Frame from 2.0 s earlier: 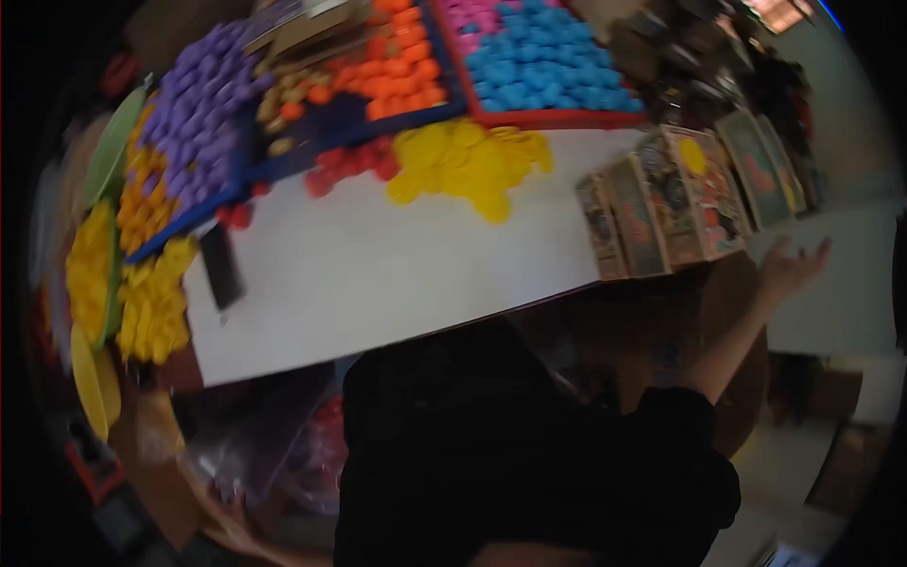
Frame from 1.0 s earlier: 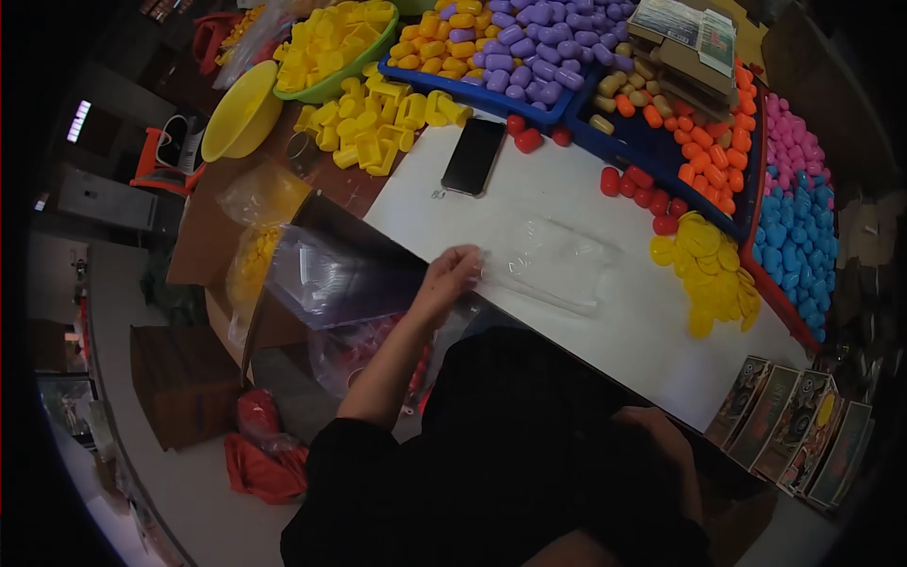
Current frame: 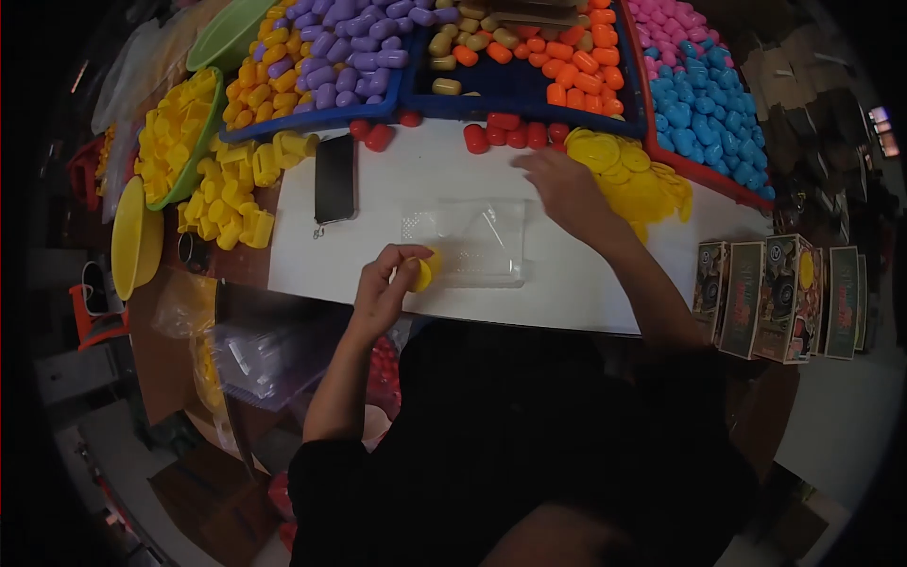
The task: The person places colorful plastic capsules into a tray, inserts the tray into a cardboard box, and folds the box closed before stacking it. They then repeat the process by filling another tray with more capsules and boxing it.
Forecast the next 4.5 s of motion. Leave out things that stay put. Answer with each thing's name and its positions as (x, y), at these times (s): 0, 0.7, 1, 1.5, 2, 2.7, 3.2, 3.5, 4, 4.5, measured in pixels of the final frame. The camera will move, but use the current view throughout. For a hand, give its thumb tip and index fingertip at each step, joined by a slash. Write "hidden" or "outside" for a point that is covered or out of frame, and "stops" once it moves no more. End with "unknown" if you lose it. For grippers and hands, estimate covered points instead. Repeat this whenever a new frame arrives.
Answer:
yellow plastic cup piece: (424, 269) (443, 242) (444, 226) (447, 223) (441, 229) (424, 220) stops
blue capsule: hidden hidden hidden hidden (534, 140) (450, 227) stops
pink capsule: hidden hidden hidden hidden (561, 149) (483, 201) stops
purple capsule: hidden hidden hidden hidden hidden hidden hidden hidden (336, 81) (483, 217)
amber capsule: hidden hidden hidden hidden hidden hidden hidden hidden (306, 95) (485, 185)
tan capsule: hidden hidden hidden hidden hidden hidden hidden hidden (540, 152) (510, 221)
orange capsule: hidden hidden hidden hidden hidden hidden hidden hidden (567, 174) (541, 228)
left hand: (412, 266)/(425, 260) (421, 251)/(429, 248) (422, 242)/(430, 238) (423, 237)/(431, 235) (427, 232)/(435, 230) (310, 62)/(274, 67) (322, 59)/(297, 60) (325, 64)/(301, 64) (346, 90)/(337, 82) (490, 206)/(497, 184)
right hand: (535, 180)/(518, 165) (668, 40)/(684, 54) (653, 58)/(662, 54) (699, 88)/(702, 91) (555, 189)/(544, 168) (504, 257)/(488, 212) (524, 78)/(521, 56) (484, 65)/(461, 42) (536, 168)/(541, 145) (530, 247)/(521, 220)

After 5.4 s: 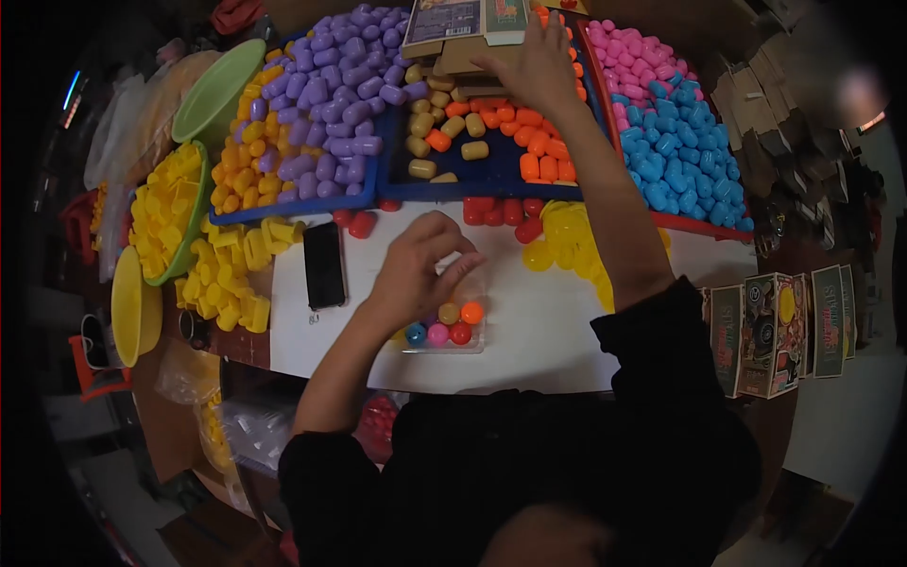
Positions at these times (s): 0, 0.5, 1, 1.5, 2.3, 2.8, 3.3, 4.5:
clear plastic tray: (446, 315) (443, 355) (443, 355) (443, 355) (443, 355) (443, 355) (466, 354) hidden
pink capsule: (438, 333) (438, 333) (438, 333) (438, 333) (438, 333) (438, 333) (447, 355) hidden
red capsule: (461, 333) (461, 333) (461, 333) (461, 333) (461, 333) (461, 333) (472, 358) hidden
printed cardboard box: (468, 21) (523, 112) (582, 280) (584, 325) (640, 317) (608, 358) (578, 342) (512, 332)
left hand: (476, 263)/(463, 255) (506, 181)/(459, 106) (561, 319)/(556, 236) (563, 386)/(574, 327) (532, 347)/(453, 264) (531, 394)/(566, 384) (421, 356)/(457, 275) (462, 328)/(478, 330)
right hand: (482, 53)/(542, 14) (589, 191)/(612, 155) (599, 334)/(635, 279) (601, 383)/(633, 352) (701, 378)/(733, 300) (553, 409)/(570, 367) (529, 367)/(527, 366) (472, 385)/(472, 350)

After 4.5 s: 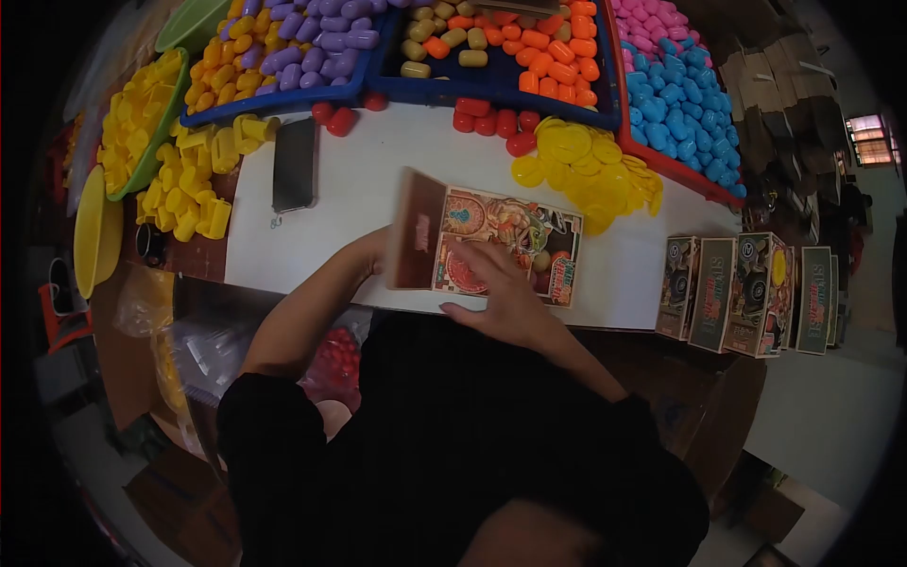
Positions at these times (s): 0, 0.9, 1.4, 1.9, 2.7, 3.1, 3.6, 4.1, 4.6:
printed cardboard box: (496, 244) (502, 243) (502, 243) (502, 243) (502, 243) (521, 267) (572, 231) (579, 248) (561, 230)
yellow plastic dial: hidden (545, 158) (491, 258) (484, 264) (482, 262) hidden hidden hidden hidden
left hand: (442, 233)/(457, 240) (466, 294)/(480, 247) (472, 290)/(476, 218) (467, 264)/(465, 243) (462, 276)/(457, 244) (437, 224)/(429, 163) (554, 238)/(558, 171) (548, 299)/(612, 200) (588, 297)/(614, 175)
right hand: (450, 293)/(453, 252) (541, 165)/(544, 158) (500, 283)/(508, 250) (507, 282)/(509, 270) (509, 273)/(498, 257) (492, 320)/(509, 270) (616, 253)/(639, 230) (572, 303)/(621, 233) (589, 289)/(626, 215)

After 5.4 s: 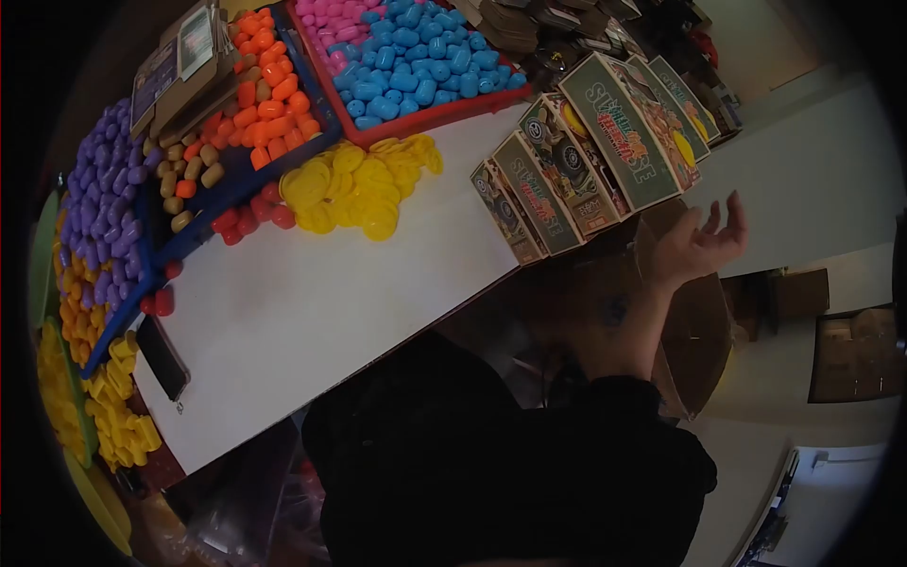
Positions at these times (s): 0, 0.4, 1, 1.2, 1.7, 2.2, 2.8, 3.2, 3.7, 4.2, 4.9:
clear plastic tray: hidden hidden (271, 343) (283, 339) (283, 339) (280, 323) (287, 337) (285, 320) stops
yellow plastic cup piece: hidden hidden hidden hidden (136, 381) (244, 360) (248, 365) (255, 368) (256, 360) stops
left hand: (237, 545)/(215, 543) outside (219, 445)/(218, 436) (135, 418)/(125, 423) (125, 403)/(118, 379) (252, 372)/(251, 369) (244, 372)/(240, 358) (256, 360)/(254, 356) (253, 362)/(246, 355) (258, 355)/(249, 352) (255, 356)/(245, 347)
right hand: (689, 203)/(732, 199) (458, 235)/(452, 230) (319, 396)/(287, 384) (338, 367)/(315, 365) (326, 363)/(308, 360) (313, 362)/(297, 356) (211, 334)/(199, 315) (182, 318)/(172, 315) (341, 14)/(357, 17) (342, 30)/(346, 28) (290, 313)/(263, 305)

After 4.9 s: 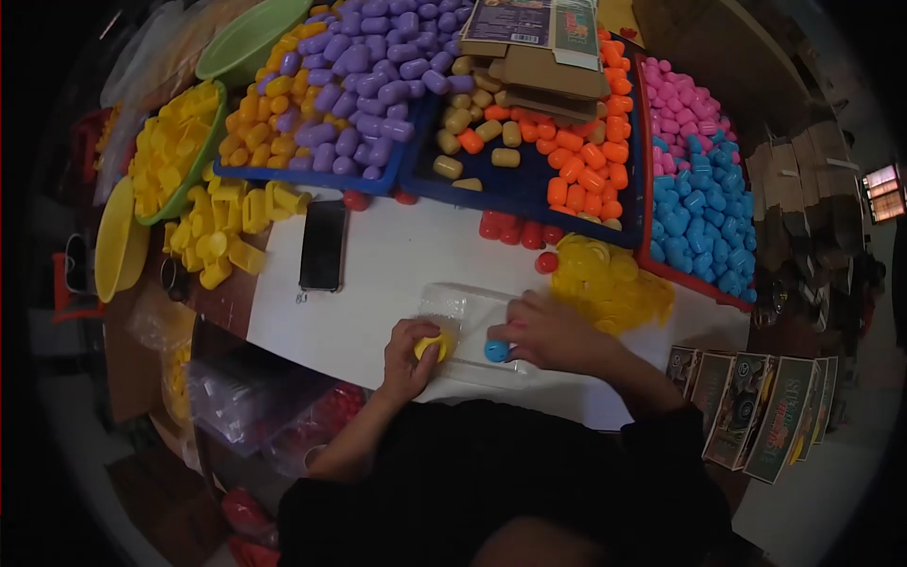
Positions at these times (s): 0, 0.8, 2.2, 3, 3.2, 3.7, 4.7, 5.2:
clear plastic tray: (475, 329) (475, 329) (475, 329) (448, 334) (455, 342) (466, 373) stops
yellow plastic cup piece: (432, 346) (420, 371) stops
blue capsule: (496, 350) (414, 348) stops
orange capsule: hidden hidden (506, 346) (451, 332) stops
tan capsule: hidden hidden (528, 347) (475, 341) stops
printed cardboard box: (531, 28) (531, 28) (531, 28) (531, 28) (535, 24) (580, 146) (608, 375) (605, 378)
left hand: (434, 346)/(434, 334) (341, 126)/(317, 103) (502, 344)/(507, 318) (467, 304)/(463, 294) (492, 300)/(482, 290) (570, 242)/(559, 171) (574, 434)/(598, 372) (559, 423)/(583, 405)
right hand: (511, 358)/(495, 333) (496, 386)/(481, 335) (518, 361)/(520, 330) (493, 371)/(504, 328) (548, 74)/(613, 45) (632, 245)/(653, 214) (605, 433)/(650, 393) (604, 434)/(647, 372)

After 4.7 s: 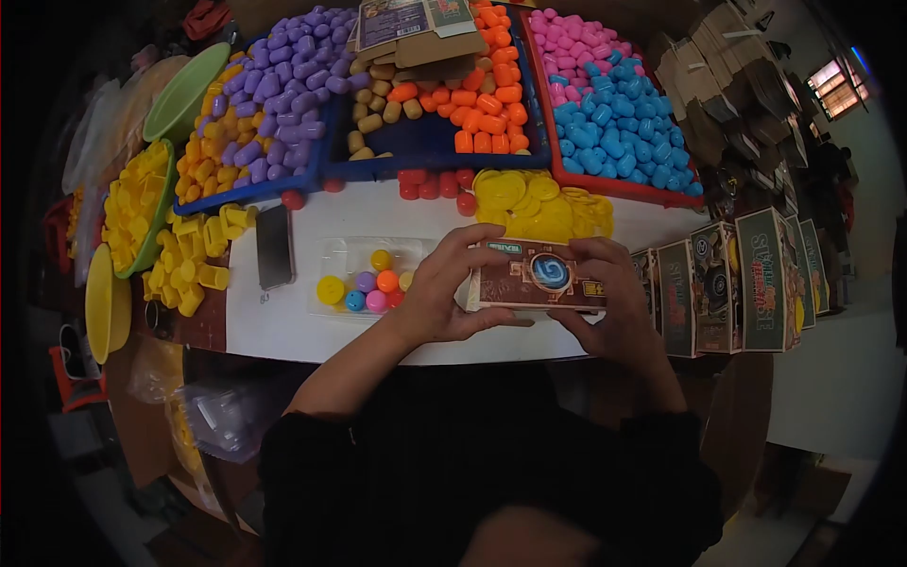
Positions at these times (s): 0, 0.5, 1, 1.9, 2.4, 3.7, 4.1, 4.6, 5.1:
clear plastic tray: (368, 275) (368, 275) (368, 275) (384, 311) (366, 298) hidden hidden hidden hidden
yellow plastic cup piece: (330, 291) (330, 291) (330, 291) (345, 301) (351, 305) hidden hidden hidden hidden
blue capsule: (356, 301) (356, 301) (356, 301) (386, 317) (384, 314) hidden hidden hidden hidden
pink capsule: (377, 301) (377, 301) (377, 301) (406, 319) (404, 318) hidden hidden hidden hidden
purple capsule: (366, 281) (366, 281) (366, 281) (390, 301) (391, 299) hidden hidden hidden hidden
amber capsule: (381, 259) (381, 259) (381, 259) (409, 282) (405, 279) hidden hidden hidden hidden
orange capsule: (387, 281) (387, 281) (387, 281) (415, 302) hidden hidden hidden hidden hidden
printed cardboard box: (539, 275) (537, 279) (541, 317) (486, 299) (470, 300) (445, 302) stops
yellow plastic dial: hidden hidden hidden hidden hidden hidden hidden (461, 288) (440, 320)
left hand: (508, 330)/(504, 255) (499, 331)/(501, 293) (474, 349)/(497, 345) (386, 336)/(416, 254) (350, 298)/(349, 301) (336, 257)/(343, 246) (418, 352)/(427, 311) (425, 348)/(427, 308) (424, 341)/(414, 281)
right hand: (548, 327)/(570, 265) (552, 333)/(559, 245) (575, 374)/(615, 317) (432, 331)/(429, 333) (414, 330)/(412, 334) (492, 239)/(492, 225) (491, 224)/(507, 221) (474, 289)/(479, 279) (451, 338)/(451, 314)

